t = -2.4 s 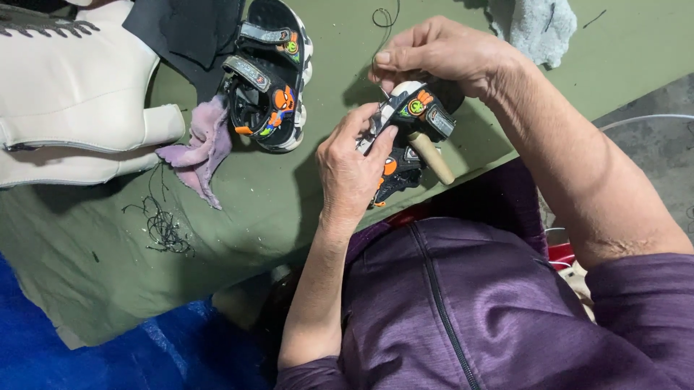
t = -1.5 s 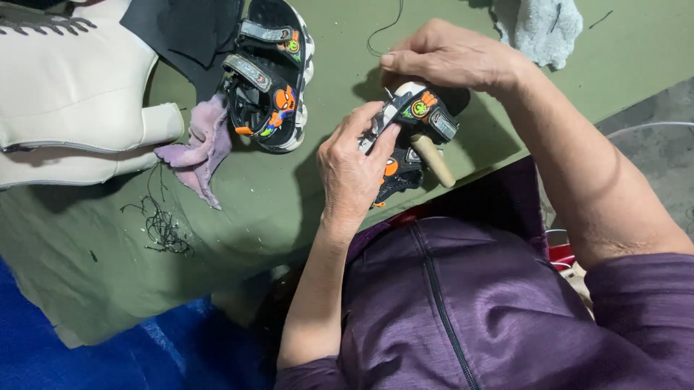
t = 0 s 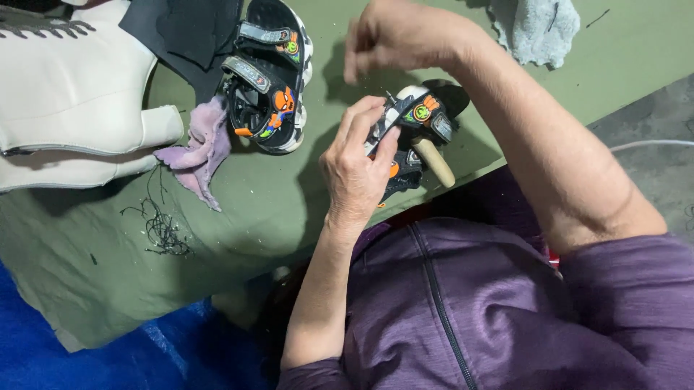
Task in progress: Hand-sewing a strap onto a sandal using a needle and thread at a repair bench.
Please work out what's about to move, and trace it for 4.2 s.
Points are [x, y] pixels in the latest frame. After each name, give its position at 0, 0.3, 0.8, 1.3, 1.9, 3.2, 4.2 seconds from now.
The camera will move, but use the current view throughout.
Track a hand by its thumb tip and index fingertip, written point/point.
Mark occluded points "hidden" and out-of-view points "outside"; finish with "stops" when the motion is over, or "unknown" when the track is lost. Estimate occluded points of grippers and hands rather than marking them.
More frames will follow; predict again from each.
black child's sandal with orange cartoon decorations: [403, 139] [399, 125] [400, 128] [398, 129] [402, 132] stops
wooden-handled sewing awl: [428, 155] [418, 137] [416, 134] [413, 130] [419, 133] [423, 140] [424, 142]
long black sewing thread: [363, 60] [374, 49] [374, 49] [374, 49] [374, 49] [374, 49] [389, 49]
left hand: [393, 126]/[383, 113] [382, 114]/[373, 107] [383, 112]/[369, 109] [382, 110]/[367, 110] [384, 110]/[371, 108] [390, 120]/[367, 106] [389, 115]/[376, 97]
right hand: [354, 69]/[355, 74] [428, 112]/[434, 114] [410, 142]/[422, 120] [412, 143]/[414, 116] [422, 135]/[409, 120] [420, 148]/[415, 139] [421, 149]/[418, 130]

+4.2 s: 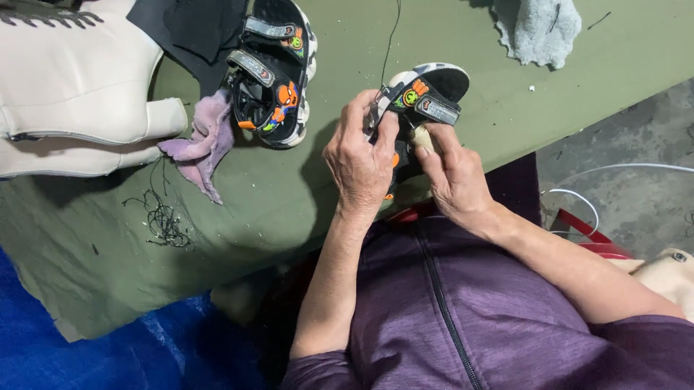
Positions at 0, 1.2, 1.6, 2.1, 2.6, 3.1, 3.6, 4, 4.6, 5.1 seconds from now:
wooden-handled sewing awl: [423, 140] [422, 138] [420, 137] [421, 133] [426, 130] [430, 134] [427, 133] [434, 133] [430, 131] [437, 137]
long black sewing thread: [389, 46] [387, 48] [385, 48] [386, 47] [387, 45] [386, 53] [386, 56] [386, 56] [386, 55] [387, 61]
right hand: [420, 147]/[418, 128] [422, 151]/[415, 132] [429, 146]/[408, 129] [425, 145]/[419, 124] [430, 135]/[412, 121] [434, 140]/[417, 129] [430, 148]/[429, 129] [439, 136]/[416, 126] [435, 149]/[431, 115] [441, 140]/[419, 136]

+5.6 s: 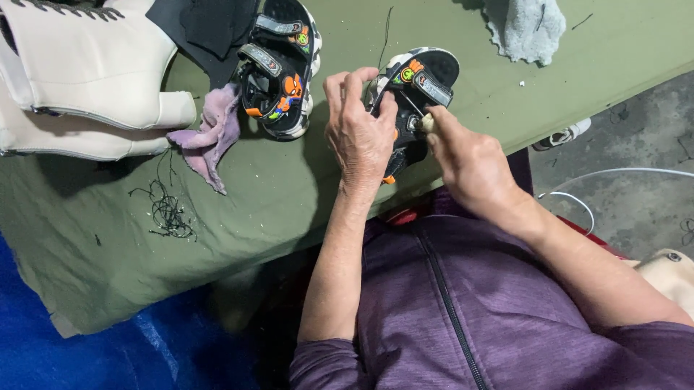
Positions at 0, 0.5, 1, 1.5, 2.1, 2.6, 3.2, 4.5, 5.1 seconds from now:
wooden-handled sewing awl: [429, 124] [424, 108] [418, 106] [432, 106] [430, 110] [434, 111] [442, 119] [457, 136] [440, 137]
long black sewing thread: [385, 43] [383, 36] [380, 30] [380, 27] [380, 30] [380, 29] [379, 30] [386, 41] [383, 46]
left hand: [384, 95]/[375, 76] [378, 78]/[376, 81] [376, 69]/[375, 75] [381, 66]/[379, 75] [379, 71]/[377, 78] [380, 73]/[378, 76] [383, 75]/[382, 79] [399, 99]/[375, 74] [365, 102]/[354, 90]
right hand: [433, 136]/[427, 115] [421, 104]/[410, 118] [425, 121]/[427, 109] [434, 105]/[414, 111] [429, 118]/[427, 104] [433, 113]/[416, 113] [441, 125]/[432, 114] [458, 144]/[445, 128] [440, 145]/[429, 125]

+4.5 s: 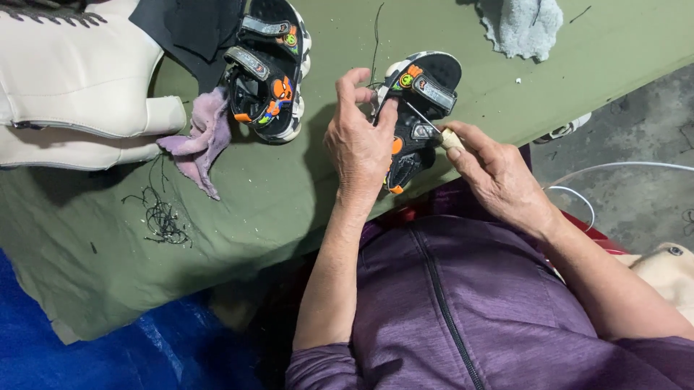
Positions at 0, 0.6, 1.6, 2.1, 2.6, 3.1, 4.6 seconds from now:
black child's sandal with orange cartoon decorations: [410, 121] [395, 126] [402, 132] [410, 137] [416, 141] [412, 142] [416, 154]
wooden-handled sewing awl: [451, 141] [434, 142] [426, 140] [437, 151] [445, 157] [445, 159] [457, 171]
long black sewing thread: [376, 44] [374, 49] [373, 61] [375, 62] [380, 65] [379, 70] [380, 82]
left hand: [392, 103]/[366, 79] [357, 107]/[345, 95] [367, 107]/[362, 109] [379, 108]/[371, 106] [384, 113]/[380, 115] [379, 116]/[372, 117] [386, 137]/[379, 121]
right hand: [452, 149]/[439, 132] [434, 150]/[423, 129] [431, 152]/[426, 129] [437, 161]/[432, 138] [444, 164]/[437, 144] [444, 167]/[438, 145] [456, 178]/[448, 159]

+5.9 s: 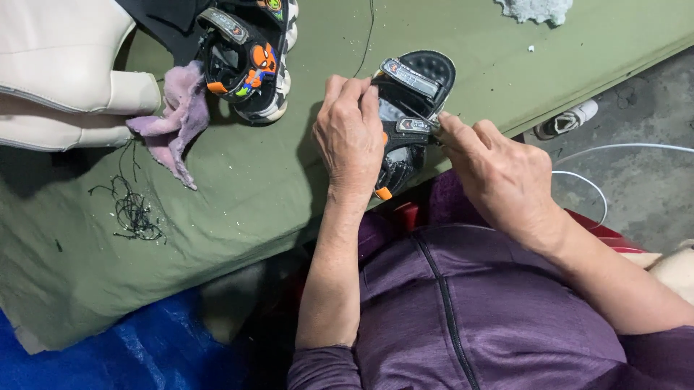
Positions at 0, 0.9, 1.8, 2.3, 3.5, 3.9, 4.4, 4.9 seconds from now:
wooden-handled sewing awl: [445, 132] [471, 141] [483, 46] stops
long black sewing thread: [370, 37] [370, 42] [369, 37] [370, 33] [372, 36] [371, 38] [372, 29] [374, 16]
left hand: [370, 88]/[374, 87] [365, 90]/[364, 95] [367, 83]/[363, 94] [383, 83]/[374, 99] [393, 112]/[384, 91] [389, 106]/[383, 90] [389, 78]/[383, 89] [392, 69]/[385, 76]
right hand: [448, 140]/[443, 114] [474, 154]/[468, 120] [386, 87]/[390, 95] [403, 79]/[408, 92] [424, 101]/[426, 104] [413, 102]/[414, 93] [432, 75]/[422, 77] [418, 97]/[423, 76]

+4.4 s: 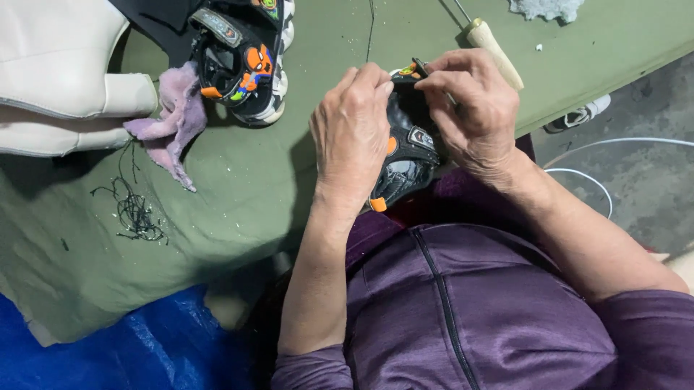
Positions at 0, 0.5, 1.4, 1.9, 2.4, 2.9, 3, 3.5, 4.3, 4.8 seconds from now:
long black sewing thread: [370, 32] [372, 18] [371, 26] [370, 27] [369, 32] [371, 30] [371, 29] [371, 30] [372, 42] [374, 46]
left hand: [387, 83]/[381, 94] [391, 73]/[383, 80] [402, 104]/[380, 71] [402, 102]/[384, 83] [399, 100]/[393, 95] [395, 113]/[380, 73] [398, 113]/[381, 76] [398, 110]/[380, 81] [399, 110]/[395, 85] [392, 109]/[397, 94]
right hand: [432, 81]/[422, 82] [417, 106]/[422, 83] [437, 82]/[435, 101] [441, 82]/[439, 105] [414, 87]/[418, 99] [445, 97]/[440, 112] [444, 98]/[442, 110] [426, 104]/[423, 109] [425, 112]/[427, 121] [425, 110]/[427, 118]

